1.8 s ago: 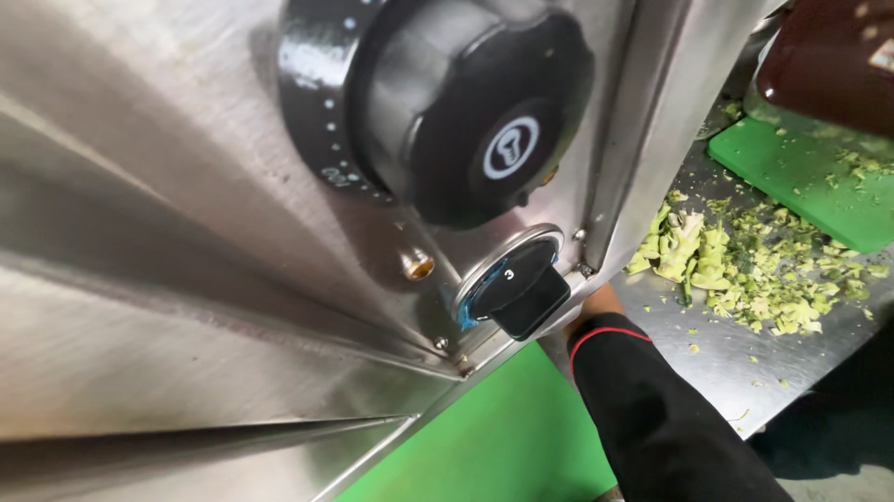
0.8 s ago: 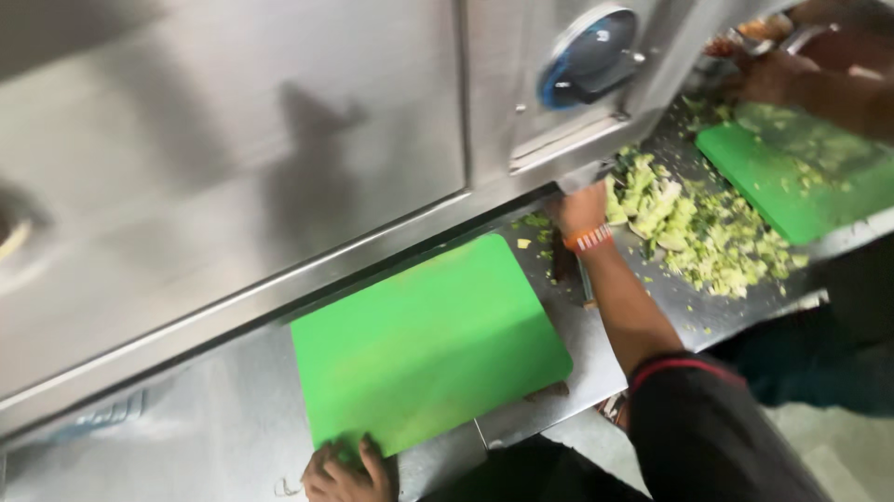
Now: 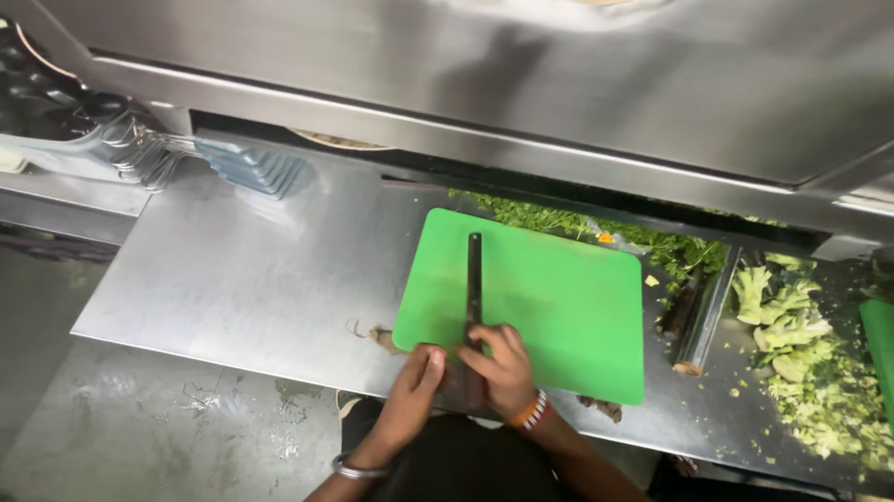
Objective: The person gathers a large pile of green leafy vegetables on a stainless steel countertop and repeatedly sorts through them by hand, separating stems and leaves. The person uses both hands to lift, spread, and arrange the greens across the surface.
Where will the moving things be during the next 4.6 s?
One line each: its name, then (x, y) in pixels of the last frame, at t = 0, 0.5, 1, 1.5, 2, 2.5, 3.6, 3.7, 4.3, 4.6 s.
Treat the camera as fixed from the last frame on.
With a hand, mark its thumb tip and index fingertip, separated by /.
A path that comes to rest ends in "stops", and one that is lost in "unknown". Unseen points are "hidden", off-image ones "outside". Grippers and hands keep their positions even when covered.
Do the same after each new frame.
long knife with brown handle: (474, 321) (346, 275) (306, 247) (310, 258) (320, 279) (321, 275) (323, 276) (325, 274) (339, 253) (376, 256)
large bunch of leafy coriander: (528, 215) (528, 215) (528, 215) (497, 185) (496, 191) (496, 184) (539, 149) (534, 148) (387, 178) (273, 224)
left hand: (438, 357)/(446, 359) (325, 323)/(313, 318) (276, 291)/(254, 285) (283, 310)/(266, 301) (291, 324)/(275, 318) (296, 324)/(280, 319) (294, 329)/(276, 324) (293, 328)/(276, 323) (279, 318)/(267, 314) (186, 290)/(199, 292)
right hand: (466, 364)/(458, 346) (373, 309)/(365, 293) (490, 264)/(488, 238) (519, 206)/(518, 162) (529, 121)/(526, 106) (510, 132)/(509, 121) (580, 111)/(563, 106) (575, 117)/(558, 112) (384, 161)/(361, 165) (246, 208)/(238, 216)

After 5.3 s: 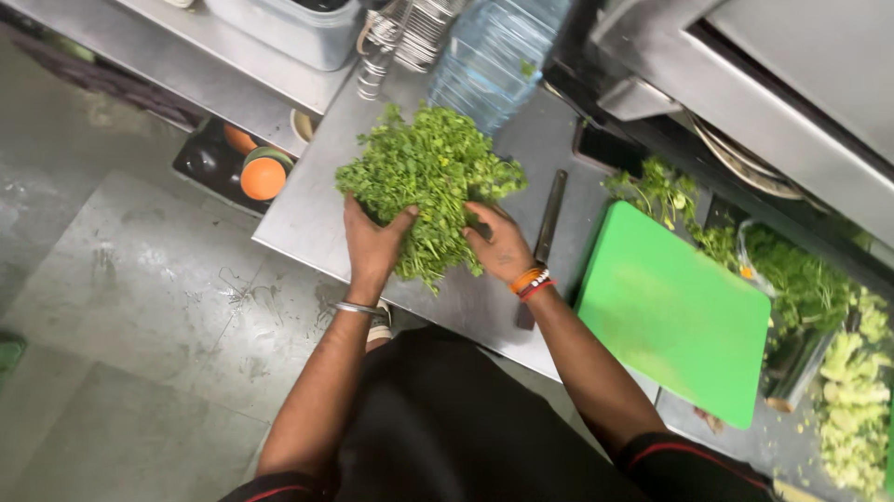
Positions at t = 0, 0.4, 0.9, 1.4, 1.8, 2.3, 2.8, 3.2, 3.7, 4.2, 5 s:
large bunch of leafy coriander: (423, 185) (440, 173) (434, 177) (434, 177) (434, 177) (434, 177) (434, 177) (434, 177) (434, 177) (430, 186) (435, 175)
small handful of coriander sprigs: (673, 204) (673, 204) (694, 219) (650, 187) (624, 171) (664, 189) (705, 207) (706, 231) (704, 195) (524, 135) hidden
left hand: (408, 212)/(362, 188) (397, 196)/(340, 181) (399, 231)/(356, 223) (407, 241)/(372, 231) (410, 237)/(376, 231) (410, 239)/(376, 230) (404, 236)/(370, 228) (399, 237)/(371, 234) (388, 230)/(355, 239) (392, 219)/(353, 213) (410, 203)/(367, 207)
right hand: (464, 229)/(468, 201) (578, 227)/(583, 211) (723, 244)/(736, 246) (733, 206)/(739, 211) (654, 184)/(666, 171) (734, 199)/(746, 195) (695, 225)/(708, 221) (719, 235)/(728, 231) (705, 215)/(712, 208) (531, 171)/(523, 157) (541, 276)/(558, 262)

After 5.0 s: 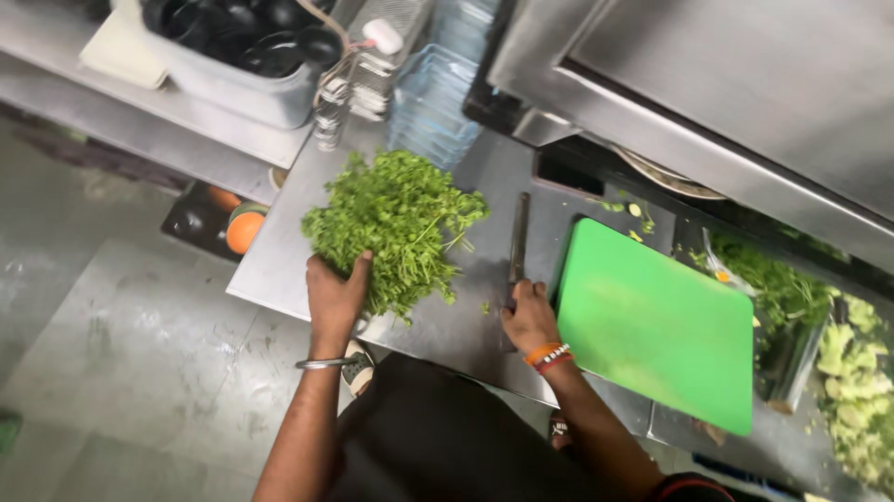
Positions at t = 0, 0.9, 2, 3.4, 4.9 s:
long knife with brown handle: (517, 272) (536, 226) stops
left hand: (367, 256)/(330, 264) (377, 248)/(332, 265) (339, 249)/(290, 258) (327, 258)/(294, 235) (320, 249)/(282, 238)
right hand: (505, 308)/(520, 293) (494, 222)/(497, 217) (427, 225)/(441, 197) (462, 216)/(479, 189) (417, 227)/(438, 190)

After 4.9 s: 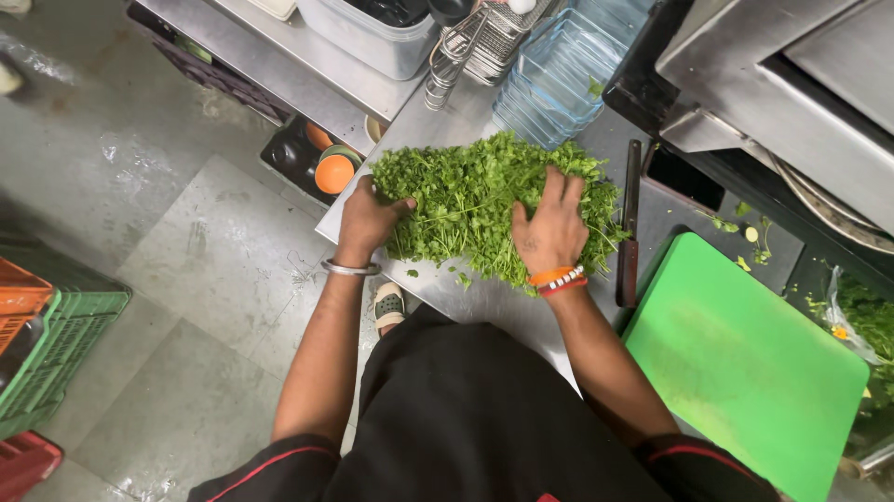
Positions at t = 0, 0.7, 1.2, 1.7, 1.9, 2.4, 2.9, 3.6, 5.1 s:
large bunch of leafy coriander: (489, 206) (501, 201) (495, 203) (504, 205) (503, 205) (498, 207) (501, 196) (499, 197) (516, 184)
left hand: (411, 203)/(376, 184) (400, 198)/(373, 176) (420, 206)/(380, 163) (386, 199)/(378, 187) (378, 202)/(368, 180) (391, 207)/(372, 181) (384, 210)/(371, 183) (387, 208)/(367, 185) (435, 230)/(426, 213)
right hand: (514, 202)/(546, 168) (505, 230)/(492, 225) (489, 193)/(504, 183) (467, 237)/(464, 222) (470, 231)/(469, 215) (439, 253)/(431, 233) (450, 206)/(454, 202) (443, 198)/(442, 198) (446, 189)/(451, 178)

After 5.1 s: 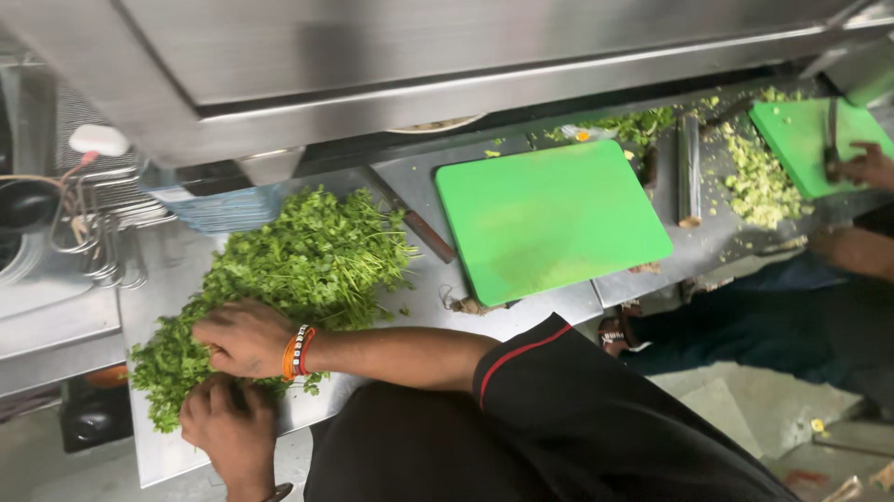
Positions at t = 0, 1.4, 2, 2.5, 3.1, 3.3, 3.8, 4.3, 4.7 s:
large bunch of leafy coriander: (279, 286) (248, 330) (250, 337) (265, 324) (259, 338) (261, 334) (256, 332) stops
left hand: (250, 386)/(228, 383) (292, 338)/(285, 318) (268, 361)/(254, 341) (271, 370)/(255, 356) (287, 365)/(267, 337) (270, 370)/(249, 347) (278, 374)/(260, 354) (276, 375)/(265, 357) (258, 374)/(245, 352)
right hand: (216, 356)/(212, 343) (344, 271)/(348, 239) (353, 259)/(350, 233) (279, 327)/(277, 287) (299, 299)/(300, 283) (284, 327)/(283, 292) (306, 279)/(307, 242) (298, 356)/(282, 303) (309, 325)/(305, 307)

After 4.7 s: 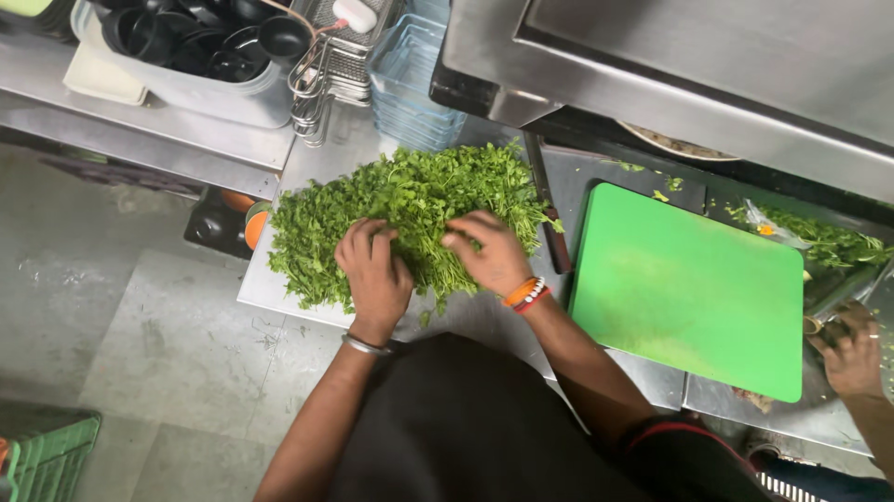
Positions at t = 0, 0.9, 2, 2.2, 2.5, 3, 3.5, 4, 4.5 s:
long knife with brown handle: (545, 198) (626, 237) (664, 271) stops
large bunch of leafy coriander: (408, 220) (408, 213) (430, 218) (424, 218) (428, 214) (428, 216) (427, 217) (426, 220) (433, 214)
left hand: (392, 257)/(395, 233) (421, 251)/(421, 234) (506, 223)/(486, 188) (527, 236)/(523, 207) (521, 234)/(506, 204) (505, 240)/(481, 217) (501, 227)/(488, 208) (503, 243)/(523, 215) (511, 239)/(510, 210)
right hand: (449, 241)/(453, 224) (629, 285)/(638, 268) (565, 178)/(580, 168) (541, 186)/(563, 162) (569, 168)/(574, 145) (501, 196)/(515, 171) (541, 180)/(544, 165) (569, 202)/(576, 185) (570, 218)/(569, 194)

